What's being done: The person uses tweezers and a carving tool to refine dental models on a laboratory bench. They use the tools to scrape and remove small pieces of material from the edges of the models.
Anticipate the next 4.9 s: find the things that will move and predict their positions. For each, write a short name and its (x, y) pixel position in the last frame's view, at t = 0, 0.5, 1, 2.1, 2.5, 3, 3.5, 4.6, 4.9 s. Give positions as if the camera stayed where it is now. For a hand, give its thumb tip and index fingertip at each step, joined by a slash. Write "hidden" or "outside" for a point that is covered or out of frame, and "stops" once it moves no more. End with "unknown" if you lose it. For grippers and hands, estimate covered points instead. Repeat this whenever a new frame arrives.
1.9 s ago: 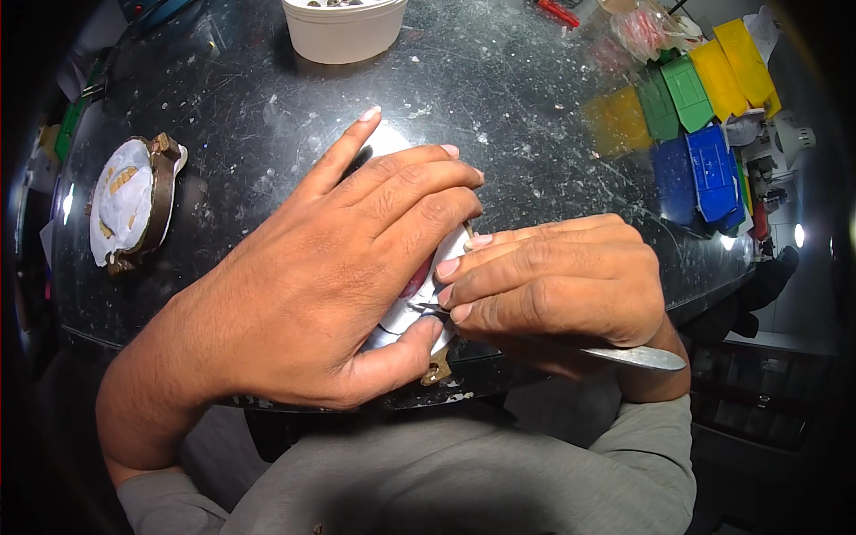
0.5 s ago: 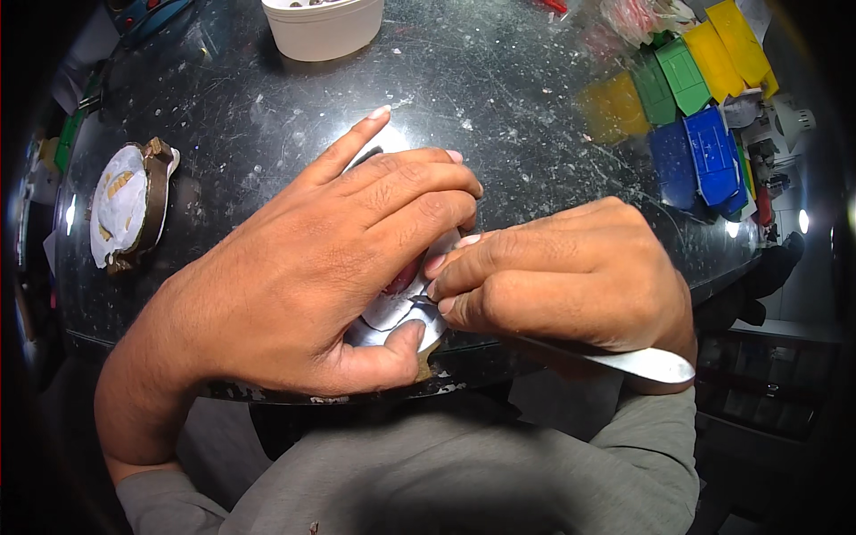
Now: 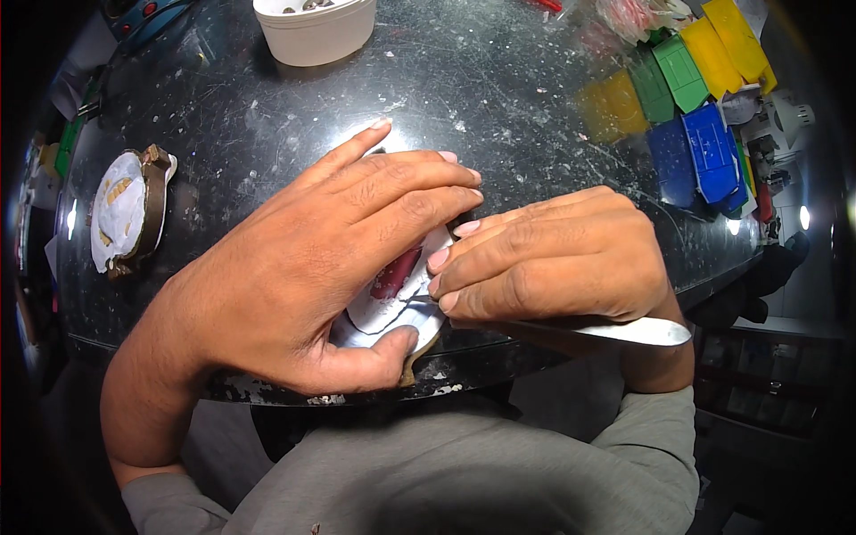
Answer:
brass dental flask with white plaster mold: (391, 281) (395, 289) (389, 277) (390, 288) (394, 289) (398, 284) (407, 259) (403, 259) (400, 257)
metal carving scalpel: (562, 326) (566, 342) (572, 310) (563, 342) (576, 343) (591, 346) (583, 332) (524, 361) (537, 352)
pink denture piece: (396, 273) (406, 279) (405, 260) (408, 275) (411, 275) (416, 273) (424, 241) (423, 234) (419, 235)
left hand: (382, 336)/(471, 200) (392, 322)/(475, 221) (377, 384)/(450, 160) (399, 348)/(458, 190) (400, 346)/(463, 196) (397, 344)/(471, 199) (421, 329)/(449, 158) (410, 353)/(444, 142) (415, 331)/(446, 153)
right hand: (469, 322)/(472, 298) (465, 327)/(478, 310) (476, 314)/(486, 287) (455, 320)/(479, 304) (471, 319)/(493, 305) (497, 318)/(515, 297) (495, 309)/(505, 299) (477, 319)/(478, 301) (474, 310)/(476, 295)

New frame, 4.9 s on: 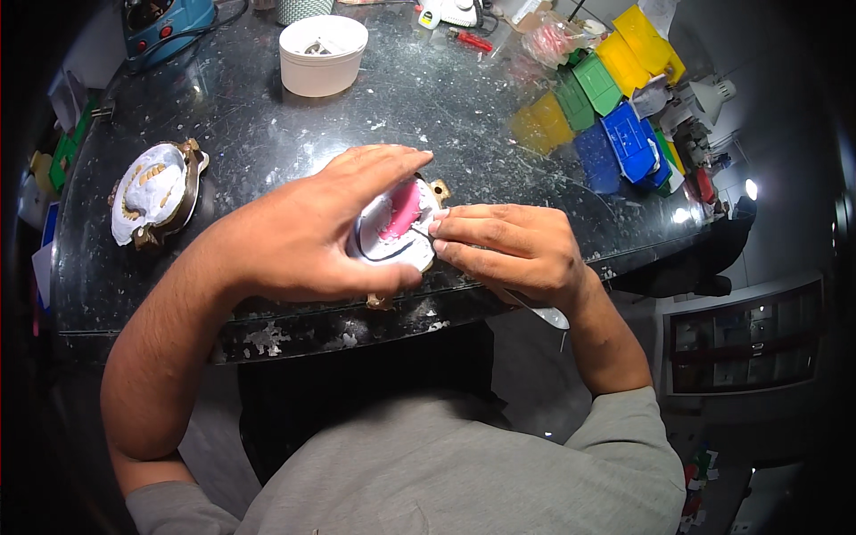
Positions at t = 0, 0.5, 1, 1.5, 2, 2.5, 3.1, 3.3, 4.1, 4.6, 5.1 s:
brass dental flask with white plaster mold: (388, 227) (376, 232) (373, 232) (374, 233) (373, 233) (371, 235) (371, 233) stops
metal carving scalpel: (502, 285) (497, 283) (495, 284) (491, 287) (492, 284) (494, 288) (506, 278) (505, 276) (496, 288) (495, 291) (487, 301)
left hand: (405, 282)/(414, 155) (386, 198)/(400, 175) (389, 197)/(402, 169) (397, 188)/(400, 173) (403, 184)/(401, 166) (403, 187)/(398, 170) (373, 207)/(398, 184) (372, 208)/(397, 182) (371, 194)/(398, 178) (368, 198)/(401, 180) (380, 246)/(412, 186)
right hand: (447, 263)/(447, 247) (442, 257)/(441, 246) (440, 261)/(440, 247) (440, 262)/(437, 248) (439, 262)/(437, 248) (437, 265)/(435, 250) (445, 248)/(439, 236) (444, 244)/(440, 231) (440, 262)/(436, 249) (430, 265)/(430, 253) (429, 267)/(421, 255)

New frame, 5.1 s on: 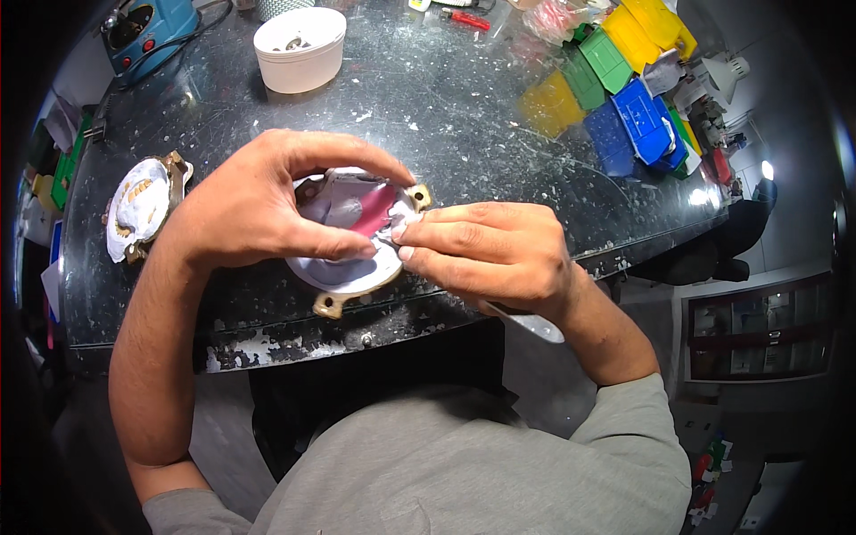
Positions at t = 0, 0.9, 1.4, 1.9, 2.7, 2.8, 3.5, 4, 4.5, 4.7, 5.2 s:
metal carving scalpel: (484, 302) (505, 270) (498, 224) (490, 238) (444, 262) (444, 262) (453, 271) (436, 289) stops
pink denture piece: (373, 211) (329, 204) (316, 217) (199, 140) stops
left hand: (366, 247)/(399, 180) (314, 220)/(383, 165) (351, 255)/(336, 158) (270, 156)/(275, 103) (315, 285)/(348, 164) (315, 284)/(346, 164) (356, 218)/(349, 163) (343, 215)/(331, 157) stops
right hand: (420, 267)/(411, 255) (432, 235)/(428, 214) (445, 200)/(438, 172) (433, 208)/(425, 186) (395, 241)/(375, 194) (396, 241)/(374, 193) (397, 250)/(381, 209) (388, 260)/(388, 216) stops

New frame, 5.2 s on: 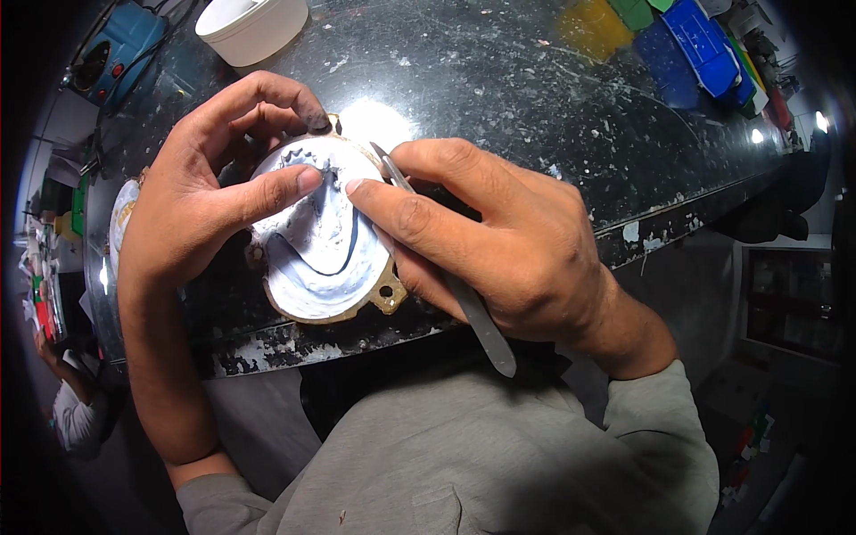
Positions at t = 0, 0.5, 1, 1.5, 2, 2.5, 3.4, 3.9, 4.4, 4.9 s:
brass dental flask with white plaster mold: (324, 227) (325, 224) (328, 223) (335, 223) (369, 181) (366, 186) (370, 185) (385, 180) (378, 195) (364, 202)
metal carving scalpel: (445, 267) (448, 257) (449, 245) (528, 217) (486, 198) (493, 167) (487, 183) (547, 154) (608, 190) (478, 250)
left hand: (319, 184)/(307, 121) (315, 187)/(311, 120) (328, 187)/(320, 116) (298, 188)/(308, 120) (321, 177)/(321, 135) (311, 137)/(316, 142) (313, 139)/(317, 145) (311, 141)/(315, 145) (287, 179)/(279, 216) (326, 296)/(336, 99)
right hand: (388, 241)/(364, 190) (381, 230)/(359, 176) (386, 219)/(351, 164) (438, 168)/(432, 121) (399, 178)/(373, 140) (396, 164)/(383, 128) (406, 183)/(370, 152) (454, 134)/(428, 86) (577, 117)/(542, 60) (408, 238)/(384, 205)

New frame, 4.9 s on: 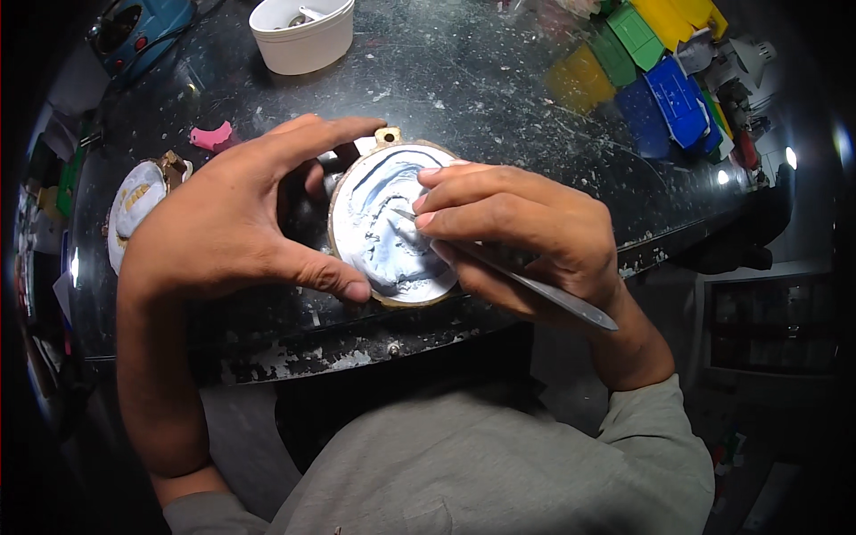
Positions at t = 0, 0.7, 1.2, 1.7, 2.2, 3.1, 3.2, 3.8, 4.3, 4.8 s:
brass dental flask with white plaster mold: (399, 223) (402, 218) (413, 219) (414, 218) (416, 220) (416, 219) (415, 218) (412, 226) stops
metal carving scalpel: (502, 269) (498, 249) (504, 246) (507, 232) (513, 206) (517, 200) (516, 200) (534, 166) (530, 223) (522, 223)
left hand: (355, 306)/(374, 126) (416, 309)/(393, 100) (427, 319)/(393, 122) (424, 316)/(397, 118) (429, 315)/(395, 119) (431, 324)/(400, 119) (431, 326)/(398, 122) (428, 327)/(395, 128) (431, 317)/(395, 130) (435, 317)/(387, 131)
right hand: (438, 258)/(429, 226) (424, 244)/(421, 216) (431, 234)/(429, 218) (437, 230)/(426, 201) (447, 220)/(428, 198) (452, 215)/(431, 189) (452, 214)/(431, 187) (462, 196)/(453, 176) (460, 217)/(445, 200) (456, 213)/(450, 197)

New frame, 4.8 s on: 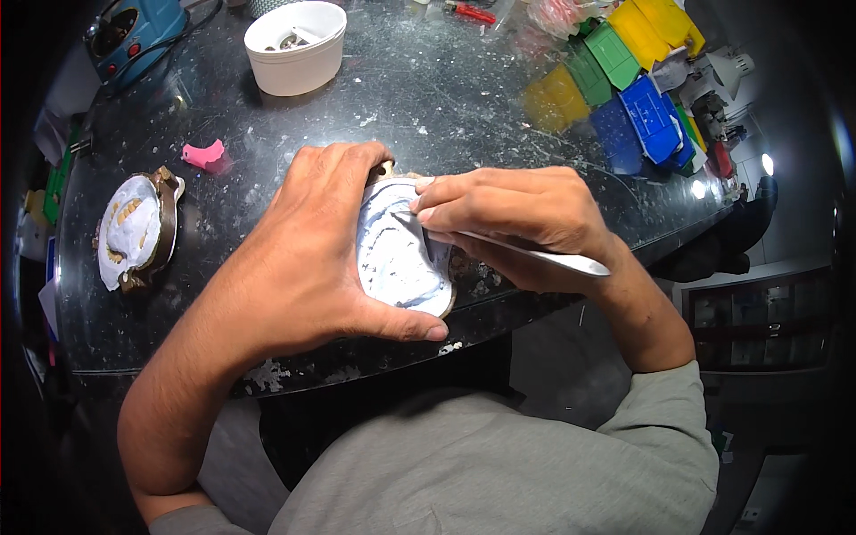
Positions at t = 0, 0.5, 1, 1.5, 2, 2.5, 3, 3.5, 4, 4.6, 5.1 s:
brass dental flask with white plaster mold: (403, 249) (412, 259) (408, 262) (409, 266) (414, 253) (419, 257) (419, 257) (418, 252) (419, 253) (421, 255) (419, 263)
metal carving scalpel: (502, 245) (501, 267) (503, 288) (506, 303) (502, 297) (501, 283) (496, 292) (497, 306) (497, 293) (498, 286) (502, 293)
left hand: (420, 333)/(375, 156) (405, 242)/(397, 152) (411, 241)/(395, 166) (406, 244)/(388, 173) (399, 237)/(368, 142) (399, 233)/(404, 161) (394, 229)/(394, 169) (397, 228)/(388, 172) (402, 235)/(393, 157) (393, 233)/(388, 168) (399, 249)/(384, 160)
right hand: (440, 236)/(435, 221) (449, 255)/(437, 236) (440, 261)/(442, 243) (438, 269)/(446, 251) (439, 272)/(432, 244) (438, 258)/(427, 238) (438, 260)/(436, 242) (437, 263)/(441, 245) (436, 269)/(437, 241) (441, 269)/(439, 242) (443, 281)/(439, 258)

